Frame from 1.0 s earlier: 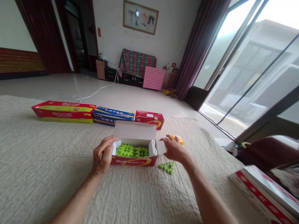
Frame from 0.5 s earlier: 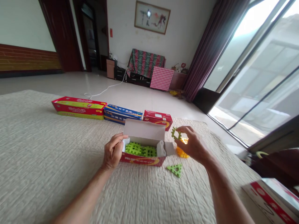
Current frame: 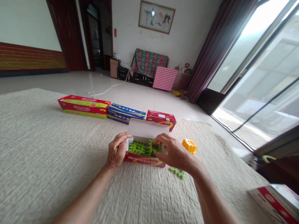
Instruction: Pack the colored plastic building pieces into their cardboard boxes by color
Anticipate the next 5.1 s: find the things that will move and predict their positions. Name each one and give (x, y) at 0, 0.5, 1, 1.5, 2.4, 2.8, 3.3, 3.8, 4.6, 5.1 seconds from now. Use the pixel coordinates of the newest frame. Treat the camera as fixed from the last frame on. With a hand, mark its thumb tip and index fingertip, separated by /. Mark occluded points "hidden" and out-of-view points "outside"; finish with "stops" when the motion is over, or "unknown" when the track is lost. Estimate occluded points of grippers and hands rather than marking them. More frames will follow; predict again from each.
solid green square piece: hidden hidden hidden hidden hidden hidden hidden (173, 132) (138, 147) (138, 147)
solid yellow square piece: (189, 144) (189, 144) (189, 144) (189, 144) (188, 145) (188, 150) (197, 152) stops
right hand: (160, 153)/(155, 146) (161, 154)/(156, 146) (182, 142)/(174, 136) (175, 155)/(170, 147) (186, 145)/(185, 140) (189, 145)/(184, 142) (172, 157)/(168, 149) (175, 139)/(172, 130) (168, 132)/(165, 129) (179, 152)/(172, 142)

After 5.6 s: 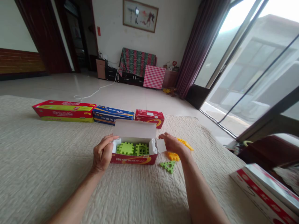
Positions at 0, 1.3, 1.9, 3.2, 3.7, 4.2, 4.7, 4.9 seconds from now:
red cardboard box: (134, 154) (135, 152) (133, 152) (133, 155) (135, 154) (136, 174) (130, 182) (132, 184)
green triangle piece: (168, 166) (168, 166) (166, 167) (126, 157) stops
left hand: (111, 143)/(118, 139) (111, 143)/(118, 139) (110, 143)/(118, 139) (111, 142)/(117, 134) (112, 141)/(114, 130) (112, 158)/(114, 144) (88, 168)/(90, 153) (88, 168)/(90, 153)
right hand: (161, 147)/(159, 142) (155, 143)/(151, 138) (167, 173)/(161, 165) (128, 136)/(128, 131) (162, 148)/(166, 138) (169, 167)/(165, 154) (163, 182)/(164, 166) (163, 183)/(163, 165)

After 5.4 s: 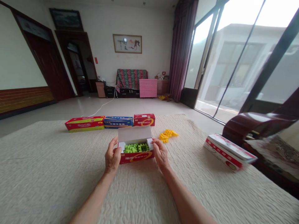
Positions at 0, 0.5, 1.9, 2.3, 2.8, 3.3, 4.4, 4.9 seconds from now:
left hand: (119, 147)/(117, 138) (118, 145)/(117, 137) (114, 145)/(120, 140) (115, 144)/(120, 139) (116, 146)/(121, 140) (116, 147)/(121, 141) (117, 147)/(121, 142) (117, 148)/(120, 143)
right hand: (155, 144)/(152, 143) (154, 147)/(152, 137) (151, 144)/(151, 140) stops

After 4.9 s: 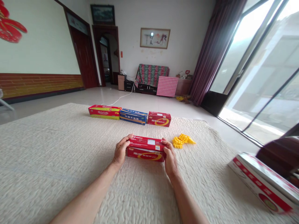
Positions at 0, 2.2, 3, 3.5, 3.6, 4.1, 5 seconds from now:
red cardboard box: (145, 149) (187, 124) (183, 125) stops
white and red cardboard box: (264, 182) (264, 182) (264, 182) (262, 184) (261, 184) (212, 166) (150, 173)
left hand: (129, 142)/(132, 137) (150, 138)/(152, 137) (147, 137)/(148, 137) (142, 152)/(145, 151) (141, 155)/(144, 154) (140, 159)/(143, 154) (138, 170)/(139, 154)
right hand: (165, 148)/(162, 143) (193, 127)/(190, 121) (226, 134)/(220, 127) (249, 176)/(257, 160) (254, 179)/(260, 162) (217, 172)/(213, 151) (169, 179)/(162, 160)

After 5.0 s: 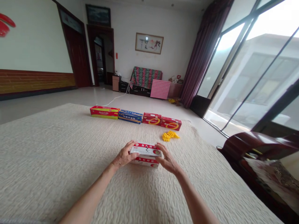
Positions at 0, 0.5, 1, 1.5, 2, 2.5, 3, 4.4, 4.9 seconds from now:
white and red cardboard box: (146, 155) (145, 154) (146, 154) (147, 154) (145, 156) (147, 156) (148, 155) (149, 131) (147, 135)
left hand: (137, 154)/(137, 144) (138, 153)/(135, 140) (138, 154)/(133, 139) (140, 148)/(138, 137) (141, 149)/(139, 138) (129, 143)/(131, 137) (135, 144)/(138, 140) (136, 129)/(136, 128) (136, 129)/(136, 128)
right hand: (158, 158)/(154, 147) (157, 152)/(155, 146) (159, 141)/(156, 144) (159, 141)/(161, 139) (149, 151)/(154, 146) (162, 149)/(159, 144) (161, 155)/(161, 151) (161, 134)/(158, 131) (174, 129)/(173, 128)

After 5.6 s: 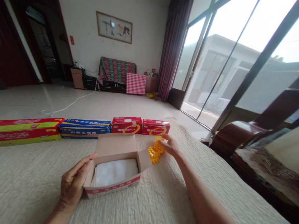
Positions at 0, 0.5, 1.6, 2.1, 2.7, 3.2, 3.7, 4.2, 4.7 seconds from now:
yellow square frame piece: (159, 144) (119, 153) (107, 174) stops
solid yellow square piece: (165, 147) (165, 147) (165, 147) (165, 148) (167, 147) (134, 147) (125, 168) stops
left hand: (90, 163)/(93, 157) (89, 162)/(97, 156) (91, 162)/(97, 156) (91, 162)/(96, 156) (87, 161)/(93, 154) (101, 158)/(109, 155) stops
right hand: (159, 140)/(160, 136) (125, 160)/(121, 150) (161, 137)/(159, 136) (165, 148)/(164, 144) (165, 147)/(165, 142) (135, 153)/(134, 143) (130, 167)/(125, 160) (164, 140)/(160, 137) (159, 144)/(161, 144)

